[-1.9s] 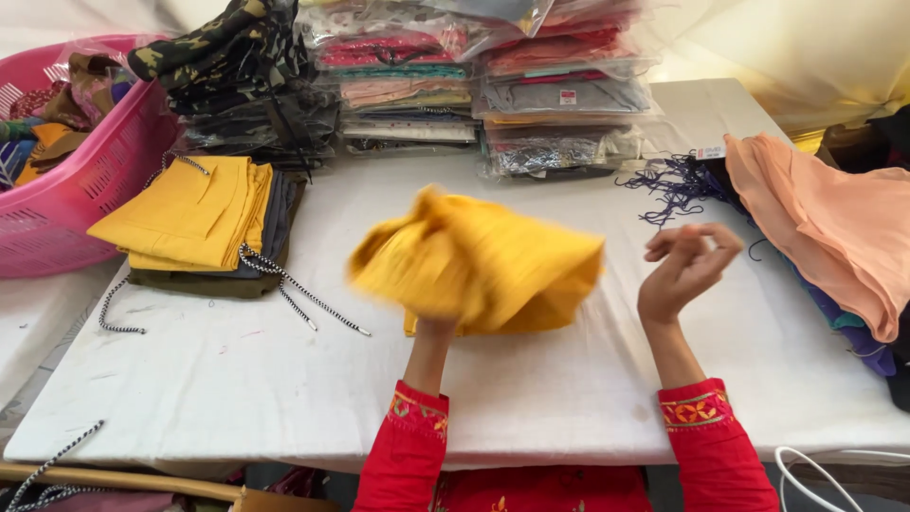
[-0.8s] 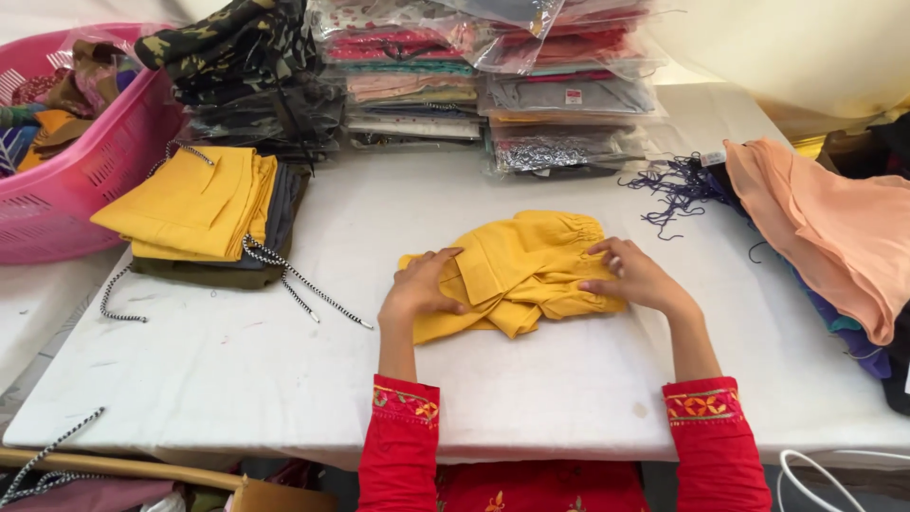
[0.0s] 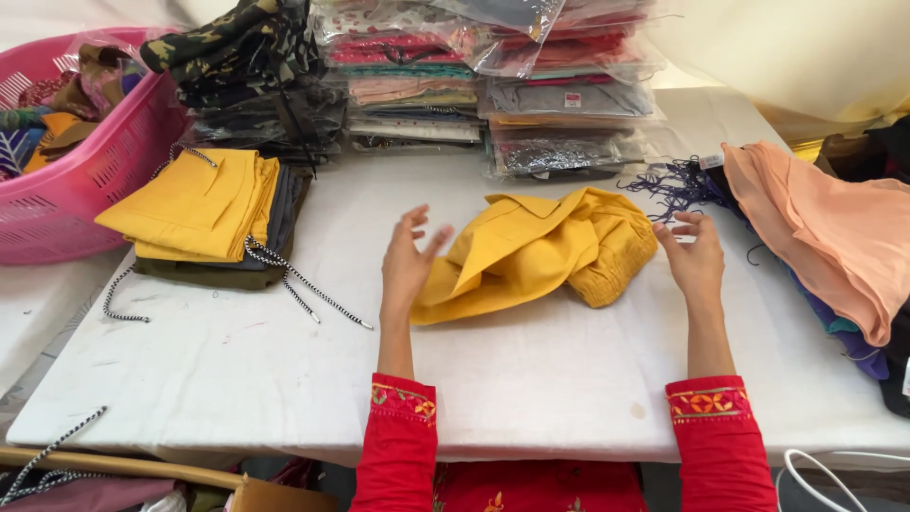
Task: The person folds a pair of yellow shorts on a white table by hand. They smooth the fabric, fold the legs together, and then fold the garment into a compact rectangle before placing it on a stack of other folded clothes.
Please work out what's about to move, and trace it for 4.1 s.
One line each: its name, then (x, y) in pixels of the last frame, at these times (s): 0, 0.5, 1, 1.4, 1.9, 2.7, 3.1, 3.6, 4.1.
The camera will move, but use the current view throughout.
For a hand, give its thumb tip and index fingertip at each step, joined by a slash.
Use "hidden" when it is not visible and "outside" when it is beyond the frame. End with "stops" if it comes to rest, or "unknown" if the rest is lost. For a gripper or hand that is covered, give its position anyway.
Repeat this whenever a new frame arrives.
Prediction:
yellow cargo shorts: (533, 253) (530, 256) (520, 263) (561, 251) (561, 252) (561, 227) (565, 226) (558, 236) (588, 150)
left hand: (451, 232)/(425, 205) (451, 258)/(447, 219) (409, 227)/(389, 202) (413, 219)/(410, 225) (436, 295)/(411, 289) (358, 218)/(366, 215) (415, 223)/(377, 216) (324, 209)/(306, 193) (326, 139)/(322, 141)
right hand: (656, 227)/(681, 217) (615, 248)/(639, 234) (618, 247)/(647, 235) (710, 206)/(684, 192) (680, 224)/(705, 183) (727, 214)/(729, 183) (731, 215)/(736, 184) (767, 226)/(777, 204) (821, 131)/(827, 118)

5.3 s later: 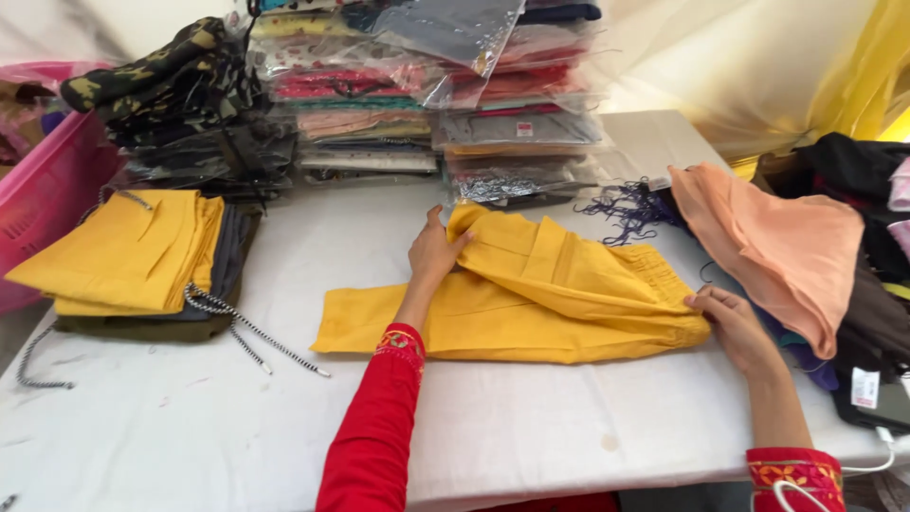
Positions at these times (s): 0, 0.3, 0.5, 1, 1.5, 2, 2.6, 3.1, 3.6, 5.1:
yellow cargo shorts: (540, 292) (531, 298) (529, 298) (538, 302) (537, 300) (526, 304) (531, 300) (564, 298) (577, 310) (533, 307)
left hand: (465, 235)/(436, 208) (387, 226)/(357, 214) (338, 254)/(308, 239) (381, 325)/(362, 303) (370, 303)/(334, 285) (348, 304)/(331, 298) (417, 363)/(418, 343) (413, 359)/(411, 333) (339, 275)/(345, 276) (439, 313)/(421, 277)
right hand: (690, 299)/(695, 309) (698, 296)/(705, 308) (695, 297)/(701, 309) (701, 300)/(712, 310) (694, 305)/(692, 283) (683, 332)/(675, 316) (693, 327)/(684, 301) (740, 295)/(748, 293) unknown

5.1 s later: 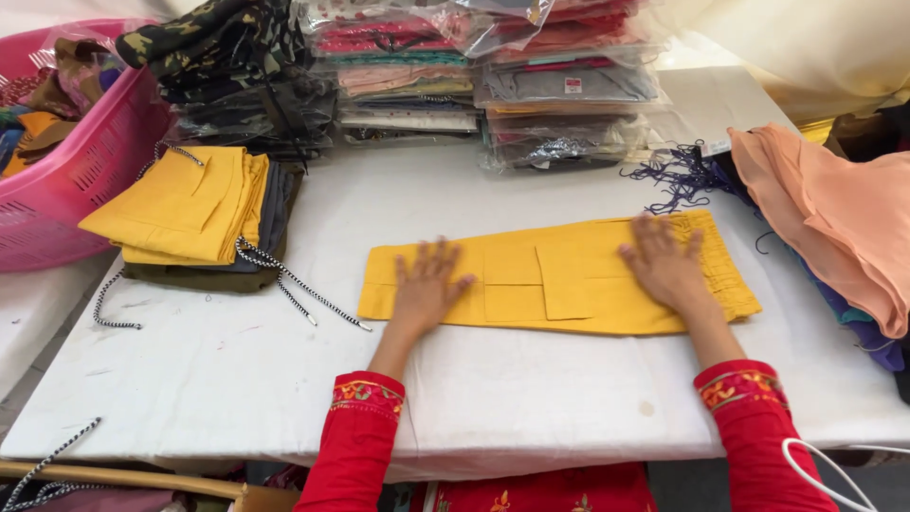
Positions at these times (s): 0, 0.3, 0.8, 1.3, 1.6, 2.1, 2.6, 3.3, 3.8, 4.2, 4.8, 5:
yellow cargo shorts: (566, 279) (572, 280) (574, 279) (589, 280) (585, 277) (595, 275) (573, 286) (575, 275) (580, 323) (585, 309) stops
left hand: (470, 280)/(452, 244) (393, 264)/(367, 238) (405, 251)/(378, 231) (455, 276)/(451, 260) (472, 276)/(458, 251) (439, 264)/(417, 239) (415, 336)/(399, 300) (355, 236)/(341, 208) (387, 291)/(350, 265) (402, 274)/(392, 243) (449, 298)/(418, 258) (426, 311)/(434, 274)
right hand: (617, 254)/(627, 220) (638, 250)/(655, 216) (635, 250)/(653, 217) (636, 249)/(655, 216) (612, 242)/(617, 219) (508, 292)/(502, 272) (672, 359)/(655, 295) (799, 251)/(789, 240) (715, 245)/(719, 244) (709, 237)/(713, 232) (570, 326)/(564, 278) (569, 326)/(565, 278)

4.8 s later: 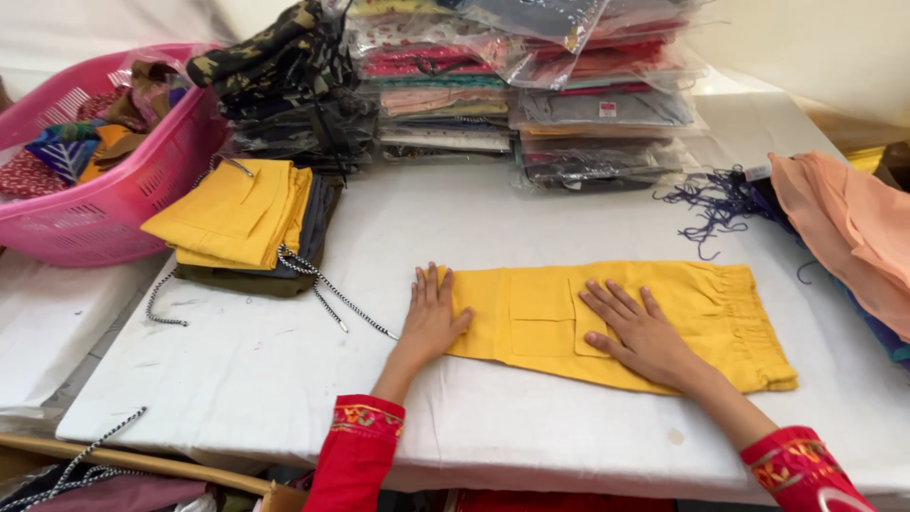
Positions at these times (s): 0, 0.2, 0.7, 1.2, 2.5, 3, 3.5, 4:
yellow cargo shorts: (604, 324) (606, 325) (609, 325) (639, 331) (629, 328) (635, 322) (578, 328) (575, 327)
left hand: (470, 309)/(442, 269) (448, 320)/(456, 285) (440, 286)/(421, 267) (559, 288)/(531, 251) (533, 302)/(495, 264) (525, 306)/(493, 275) (522, 290)/(497, 278) (527, 303)/(503, 282)
right hand: (589, 341)/(584, 293) (588, 342)/(585, 293) (587, 342)/(585, 294) (623, 306)/(604, 282) (695, 295)/(723, 269) (717, 294)/(747, 252) (601, 277)/(603, 250) (563, 311)/(574, 298)

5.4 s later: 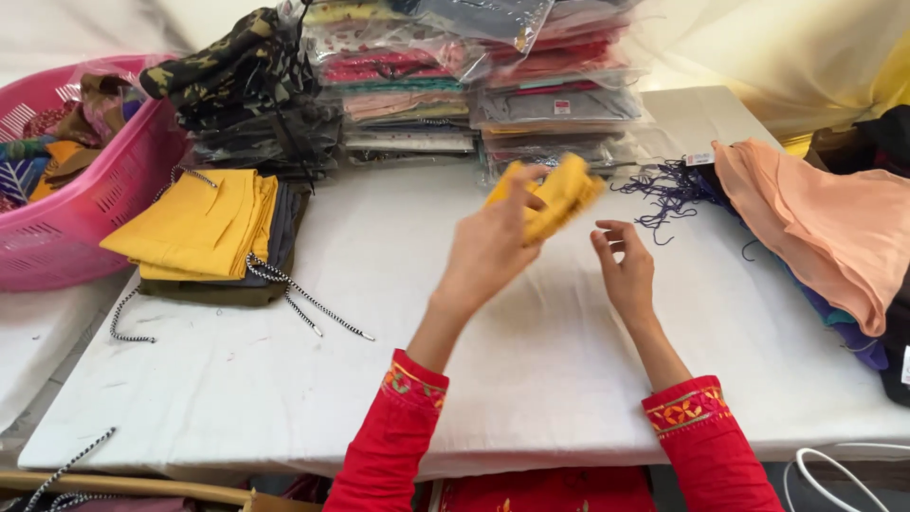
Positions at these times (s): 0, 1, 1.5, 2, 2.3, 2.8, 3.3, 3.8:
yellow cargo shorts: (547, 199) (538, 303) (526, 285) (568, 260) (564, 255) (462, 258) (183, 116) (203, 197)
left hand: (538, 243)/(524, 185) (503, 288)/(480, 260) (489, 243)/(480, 244) (549, 293)/(521, 240) (553, 297)/(564, 260) (451, 248)/(456, 221) (193, 158)/(209, 147) (201, 224)/(202, 203)
right hand: (597, 236)/(603, 226) (561, 268)/(578, 247) (559, 263)/(572, 240) (592, 247)/(607, 235) (594, 250)/(581, 242) (600, 235)/(573, 232) (581, 248)/(554, 249) (582, 241)/(550, 248)

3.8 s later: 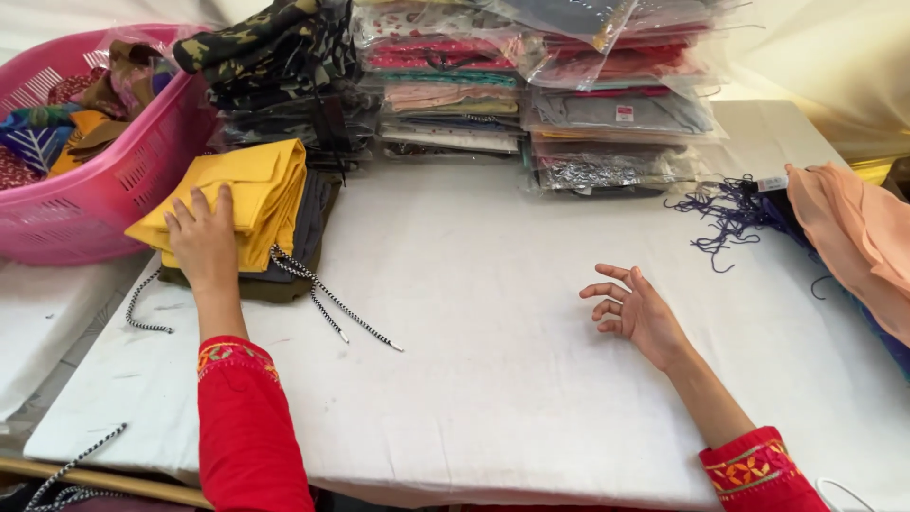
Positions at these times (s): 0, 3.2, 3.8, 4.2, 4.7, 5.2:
yellow cargo shorts: (227, 192) (231, 220) stops
yellow pants with striped drawstring: hidden outside (506, 411) (529, 377) (544, 366) (568, 313)
left hand: (222, 218)/(224, 196) outside (628, 341)/(621, 321) (627, 272)/(605, 254) (486, 336)/(510, 300) (522, 280)/(524, 256)
right hand: (636, 266)/(595, 270) (569, 339)/(564, 300) (603, 350)/(569, 322) (623, 303)/(620, 280) (719, 254)/(729, 247) (741, 255)/(751, 250)

